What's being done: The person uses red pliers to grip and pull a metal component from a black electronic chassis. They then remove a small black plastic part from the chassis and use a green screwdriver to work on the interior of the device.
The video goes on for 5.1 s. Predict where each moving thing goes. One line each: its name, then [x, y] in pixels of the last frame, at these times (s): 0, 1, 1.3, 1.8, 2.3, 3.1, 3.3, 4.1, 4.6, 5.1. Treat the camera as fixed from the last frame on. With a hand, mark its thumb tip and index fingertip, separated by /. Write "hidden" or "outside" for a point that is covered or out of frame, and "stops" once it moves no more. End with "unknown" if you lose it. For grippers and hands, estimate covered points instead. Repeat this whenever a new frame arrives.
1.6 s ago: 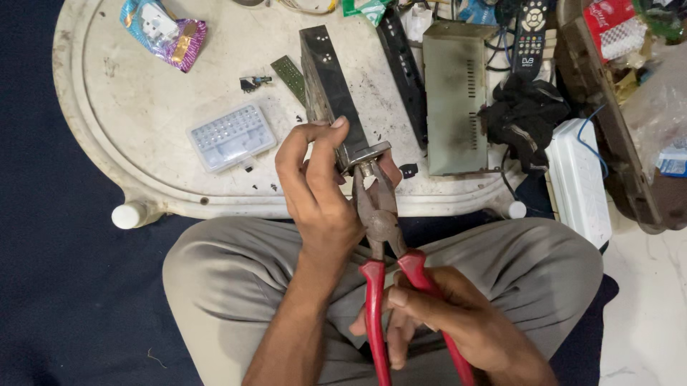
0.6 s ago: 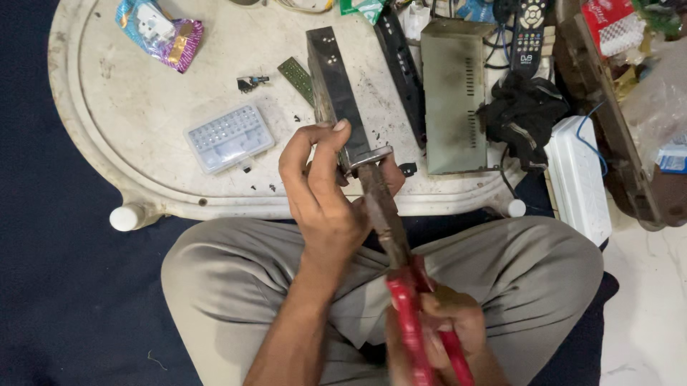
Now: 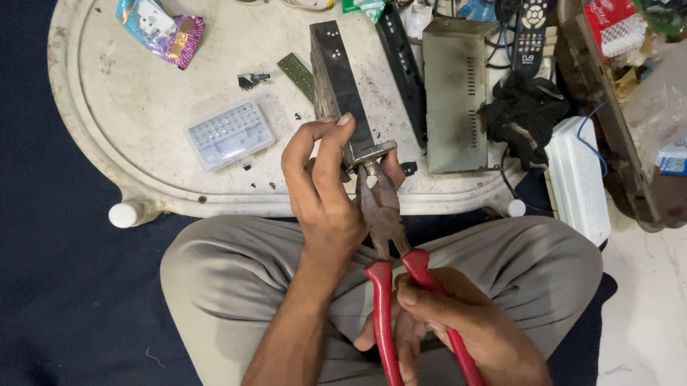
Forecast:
red-handled pliers: [394, 255] [400, 258] [403, 256] [395, 264] [395, 255] [392, 255] [392, 257] [418, 257] [391, 259] [391, 254]
right hand: [413, 285]/[375, 300] [422, 288]/[388, 308] [430, 287]/[402, 318] [420, 297]/[371, 288] [414, 289]/[382, 306] [405, 291]/[363, 330] [406, 296]/[384, 324] [453, 284]/[431, 310] [404, 288]/[363, 335] [415, 279]/[372, 303]

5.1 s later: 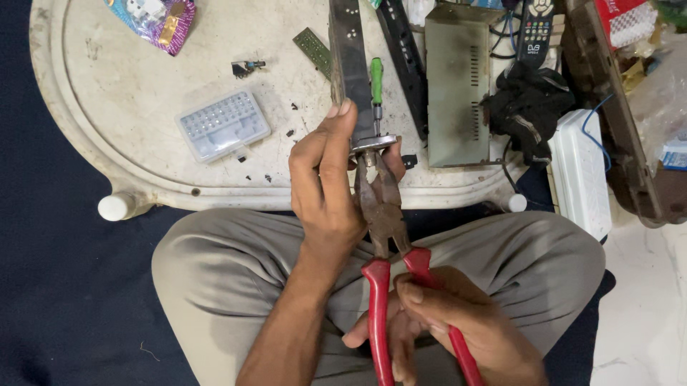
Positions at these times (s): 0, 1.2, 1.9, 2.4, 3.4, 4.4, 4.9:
red-handled pliers: [393, 253] [387, 247] [385, 251] [378, 244] [376, 246] [377, 245] [405, 244]
right hand: [418, 279]/[372, 302] [408, 278]/[376, 306] [403, 288]/[365, 330] [389, 280]/[340, 309] [397, 283]/[351, 309] [390, 275]/[343, 303] [434, 256]/[450, 306]

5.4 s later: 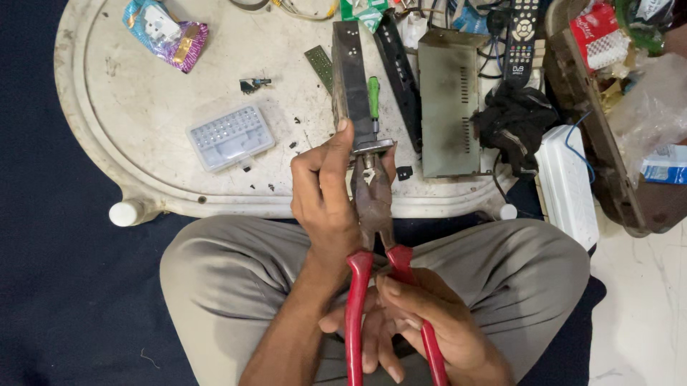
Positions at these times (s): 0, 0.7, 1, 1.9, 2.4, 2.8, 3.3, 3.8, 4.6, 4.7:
red-handled pliers: [379, 250] [410, 248] [398, 253] [408, 249] [380, 251] [386, 252] [383, 253] [380, 251] [391, 253] [385, 252]
right hand: [397, 278]/[352, 302] [432, 266]/[409, 282] [424, 276]/[380, 282] [438, 273]/[412, 274] [394, 282]/[357, 283] [404, 283]/[367, 298] [397, 286]/[394, 313] [387, 281]/[352, 316] [423, 285]/[374, 283] [409, 281]/[360, 285]

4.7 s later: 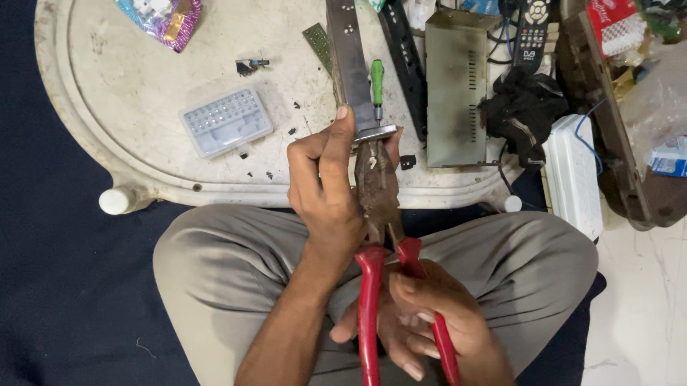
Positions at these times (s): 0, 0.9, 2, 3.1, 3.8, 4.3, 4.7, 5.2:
red-handled pliers: [388, 244] [421, 243] [409, 244] [394, 243] [388, 245] [387, 242] [391, 241] [419, 243]
left hand: [390, 133]/[342, 107] [394, 135]/[346, 104] [392, 133]/[348, 103] [388, 131]/[341, 103] [393, 134]/[347, 105] [391, 132]/[343, 105] [388, 132]/[347, 104] [397, 132]/[355, 102]
right hand: [413, 275]/[361, 278] [451, 271]/[428, 284] [436, 264]/[403, 278] [413, 271]/[377, 295] [404, 274]/[368, 277] [401, 274]/[367, 295] [408, 270]/[369, 278] [451, 268]/[461, 311]

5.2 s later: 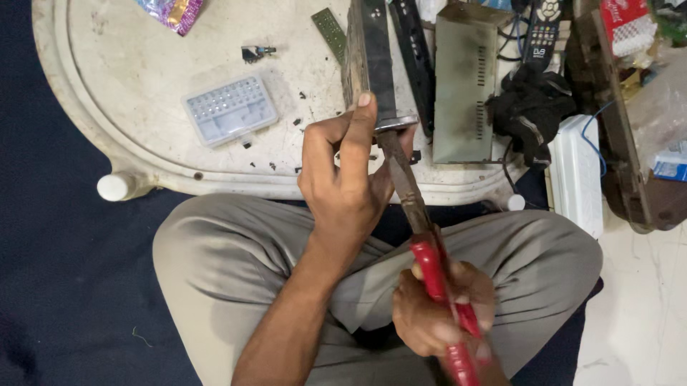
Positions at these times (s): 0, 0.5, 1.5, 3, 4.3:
red-handled pliers: [426, 238] [392, 234] [393, 234] [388, 236] [385, 234]
left hand: [407, 126]/[367, 94] [395, 122]/[357, 90] [380, 133]/[351, 92] [391, 129]/[348, 96] [387, 128]/[348, 94]
right hand: [458, 264]/[469, 307] [404, 266]/[391, 288] [416, 268]/[374, 278] [399, 264]/[368, 284] [395, 266]/[365, 298]

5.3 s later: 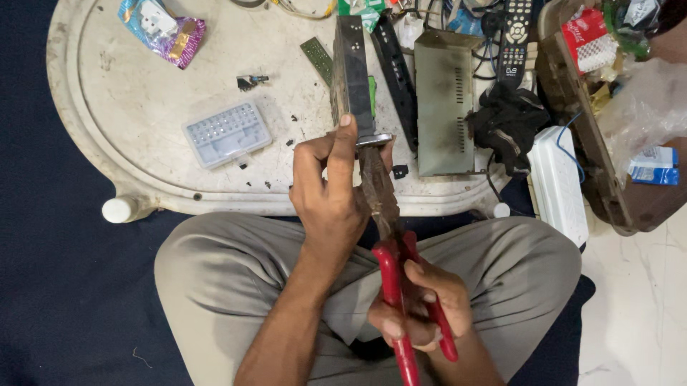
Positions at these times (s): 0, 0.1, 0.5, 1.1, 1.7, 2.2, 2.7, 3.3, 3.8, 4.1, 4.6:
red-handled pliers: [394, 242] [396, 242] [385, 244] [378, 242] [387, 240] [383, 238] [375, 238] [379, 241] [383, 245] [374, 242] [377, 238]
black metal electronic chassis: [352, 84] [353, 84] [341, 84] [345, 84] [345, 82] [340, 80] [338, 79] [351, 83] [359, 84] [352, 84] [346, 79]
left hand: [382, 145]/[346, 113] [381, 144]/[345, 115] [376, 141]/[333, 116] [374, 145]/[336, 115] [378, 142]/[337, 114] [373, 140]/[331, 113] [374, 139]/[331, 113] [379, 143]/[344, 114] [386, 147]/[352, 116] [379, 142]/[344, 116] [378, 140]/[336, 112]
right hand: [415, 264]/[400, 278] [419, 266]/[391, 269] [410, 270]/[414, 301] [387, 272]/[371, 292] [403, 262]/[378, 282] [405, 265]/[412, 297] [393, 268]/[362, 263] [383, 262]/[361, 288] [391, 268]/[375, 296] [379, 275]/[330, 280] [374, 274]/[331, 272]

